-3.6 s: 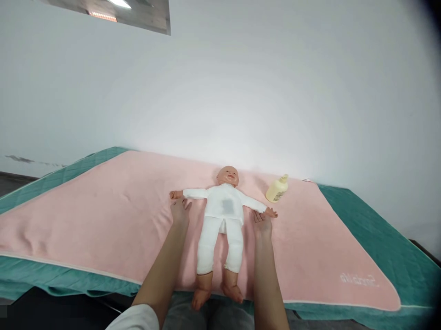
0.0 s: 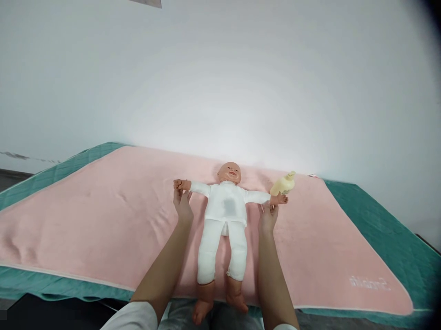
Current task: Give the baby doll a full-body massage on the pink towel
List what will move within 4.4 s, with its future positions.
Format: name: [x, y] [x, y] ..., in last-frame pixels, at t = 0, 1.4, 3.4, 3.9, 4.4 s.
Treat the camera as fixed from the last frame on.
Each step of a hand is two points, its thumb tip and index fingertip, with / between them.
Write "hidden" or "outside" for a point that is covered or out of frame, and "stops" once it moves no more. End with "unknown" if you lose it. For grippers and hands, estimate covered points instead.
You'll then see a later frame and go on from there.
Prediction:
left hand: [188, 189]/[183, 181] [216, 206]/[230, 198] unknown
right hand: [269, 202]/[271, 196] [236, 212]/[237, 195] [258, 201]/[267, 192] [236, 212]/[234, 201] [236, 213]/[234, 200]

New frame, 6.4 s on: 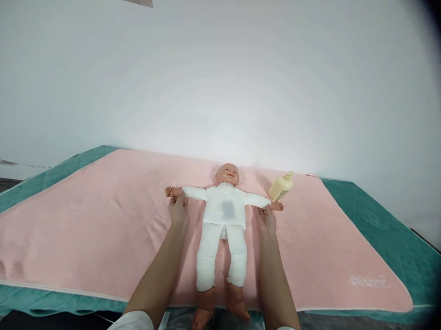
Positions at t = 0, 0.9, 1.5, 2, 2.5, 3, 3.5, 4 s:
left hand: [184, 192]/[180, 190] [226, 223]/[229, 204] [227, 223]/[229, 206] [176, 191]/[187, 186] [176, 192]/[178, 200] [199, 194]/[192, 187] [218, 207]/[225, 202] [222, 210]/[227, 212]
right hand: [267, 203]/[266, 203] [240, 210]/[241, 200] [238, 211]/[234, 204] [260, 201]/[269, 192] [268, 203]/[265, 203] [265, 202]/[271, 195] [243, 210]/[244, 199] [240, 212]/[232, 204]

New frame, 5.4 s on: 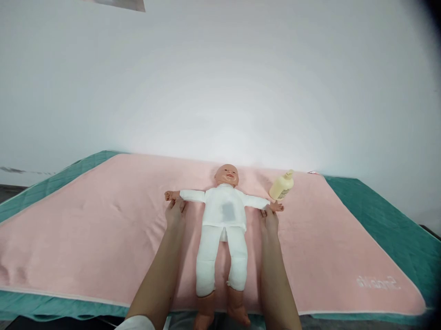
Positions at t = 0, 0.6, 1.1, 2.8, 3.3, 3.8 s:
left hand: [180, 196]/[180, 196] [212, 202]/[210, 195] [221, 214]/[223, 203] unknown

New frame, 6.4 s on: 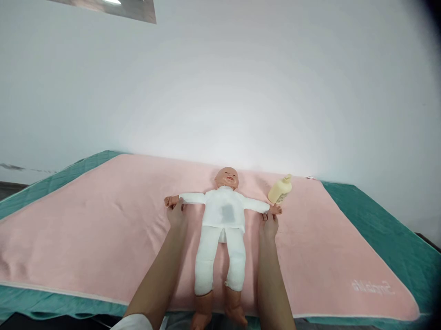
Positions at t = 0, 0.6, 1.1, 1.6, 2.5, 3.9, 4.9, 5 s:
left hand: [182, 200]/[177, 200] [198, 183]/[187, 174] [210, 184]/[206, 176] [208, 184]/[203, 177] [188, 214]/[186, 209] [201, 178]/[188, 165] [209, 182]/[204, 176] [207, 179]/[201, 174]
right hand: [267, 210]/[270, 207] [251, 192]/[268, 184] [243, 192]/[247, 179] [245, 191]/[250, 182] [261, 228]/[263, 218] [256, 184]/[265, 178] [247, 187]/[254, 181] [250, 187]/[260, 180]

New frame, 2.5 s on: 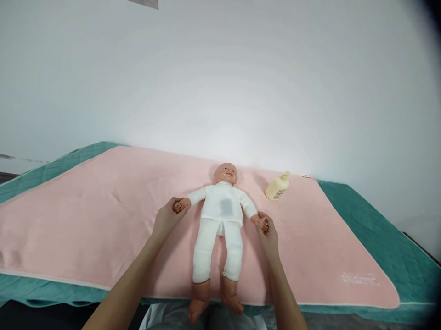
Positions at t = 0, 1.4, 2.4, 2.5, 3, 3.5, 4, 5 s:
left hand: [187, 207]/[184, 203] [200, 172]/[188, 159] [208, 176]/[203, 171] [206, 174]/[200, 169] [191, 199]/[189, 188] [189, 226]/[196, 218] [185, 228]/[195, 220] [211, 176]/[198, 163]
right hand: [258, 222]/[261, 213] [255, 180]/[264, 174] [246, 182]/[253, 177] [249, 182]/[259, 176] [254, 213]/[258, 203] [248, 234]/[249, 219] [246, 239]/[245, 222] [242, 184]/[249, 173]

